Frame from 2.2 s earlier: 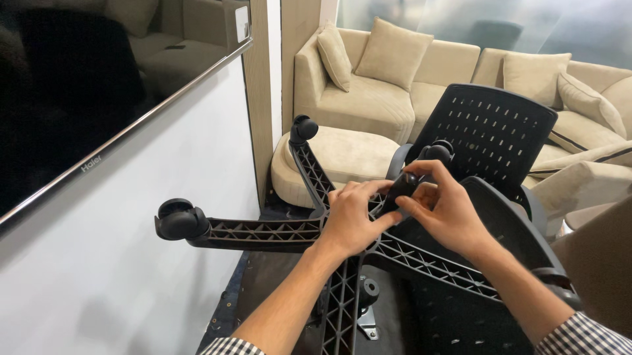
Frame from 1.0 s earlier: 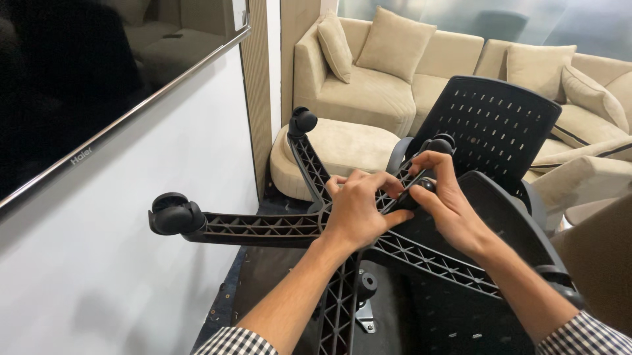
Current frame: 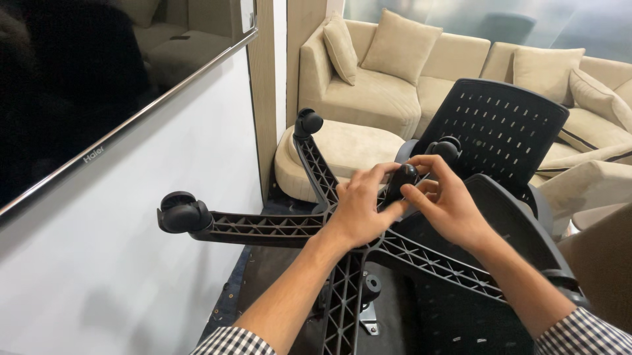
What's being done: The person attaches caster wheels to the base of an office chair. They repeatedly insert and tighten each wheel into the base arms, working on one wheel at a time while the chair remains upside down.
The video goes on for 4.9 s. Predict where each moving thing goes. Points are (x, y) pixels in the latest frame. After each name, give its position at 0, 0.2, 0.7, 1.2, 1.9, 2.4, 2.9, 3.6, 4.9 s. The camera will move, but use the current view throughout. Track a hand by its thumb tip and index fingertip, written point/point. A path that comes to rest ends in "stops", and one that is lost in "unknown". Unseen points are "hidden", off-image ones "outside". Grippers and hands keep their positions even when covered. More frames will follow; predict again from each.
black-handled screwdriver: (399, 184) (404, 188) (406, 186) (416, 190) (417, 192) (413, 192) (410, 196) (405, 191) (408, 196)
left hand: (405, 206)/(399, 167) (409, 208)/(401, 166) (402, 199)/(405, 175) (413, 208)/(408, 176) (407, 200)/(411, 180) (414, 208)/(411, 182) (411, 215)/(407, 186) (411, 215)/(404, 175) (411, 218)/(407, 188)
right hand: (404, 190)/(409, 167) (397, 194)/(412, 166) (408, 196)/(408, 170) (405, 197)/(409, 177) (415, 200)/(414, 177) (409, 203)/(423, 180) (406, 206)/(416, 182) (408, 202)/(409, 172) (403, 206)/(413, 179)

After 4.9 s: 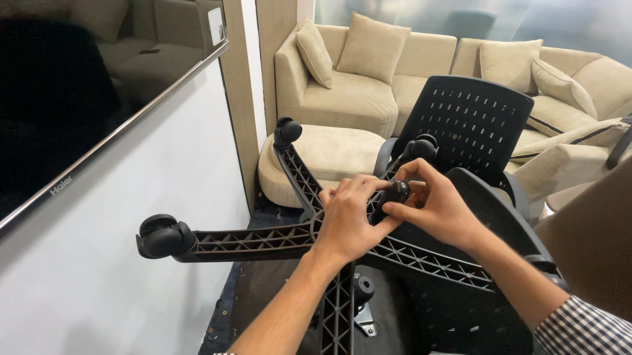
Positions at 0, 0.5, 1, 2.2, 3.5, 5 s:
left hand: (396, 219)/(388, 190) (392, 212)/(384, 179) (386, 204)/(385, 178) (387, 207)/(384, 179) (393, 212)/(388, 185) (401, 220)/(397, 189)

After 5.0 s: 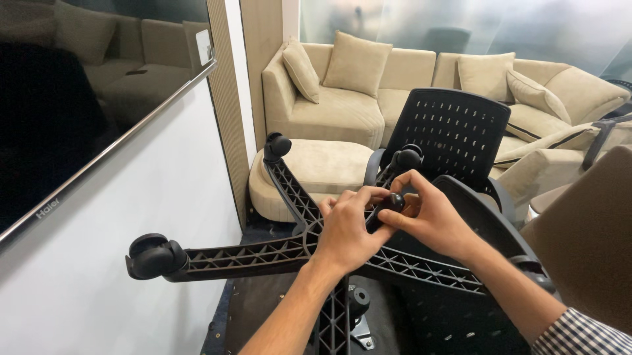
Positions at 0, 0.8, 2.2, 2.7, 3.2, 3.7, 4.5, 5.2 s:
left hand: (391, 228)/(386, 198) (394, 238)/(385, 204) (384, 218)/(379, 189) (381, 214)/(376, 186) (392, 222)/(378, 188) (387, 216)/(377, 188) (381, 220)/(378, 187) (388, 222)/(382, 195)

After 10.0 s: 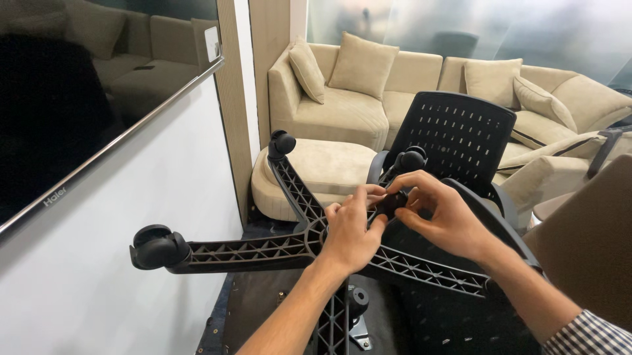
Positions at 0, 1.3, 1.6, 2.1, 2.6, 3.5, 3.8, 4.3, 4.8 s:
left hand: (387, 216)/(383, 188) (388, 217)/(384, 187) (392, 219)/(383, 185) (395, 227)/(391, 196) (388, 218)/(387, 198) (383, 212)/(383, 190) (388, 224)/(383, 196) (388, 215)/(383, 183) (384, 214)/(381, 187)

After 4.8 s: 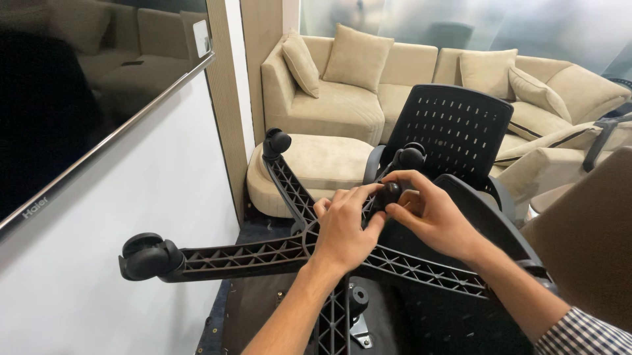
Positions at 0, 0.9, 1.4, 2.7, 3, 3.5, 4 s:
black-handled screwdriver: (386, 196) (386, 204) (391, 204) (397, 201) (397, 197) (406, 178) (383, 198)
left hand: (384, 215)/(380, 187) (389, 226)/(378, 195) (389, 221)/(389, 194) (376, 223)/(350, 180) (354, 280)/(331, 213) (338, 282)/(340, 214) (396, 223)/(377, 194)
right hand: (387, 211)/(385, 183) (378, 209)/(393, 191) (387, 204)/(393, 185) (389, 209)/(390, 194) (392, 202)/(392, 186) (403, 180)/(403, 164) (384, 204)/(378, 184)

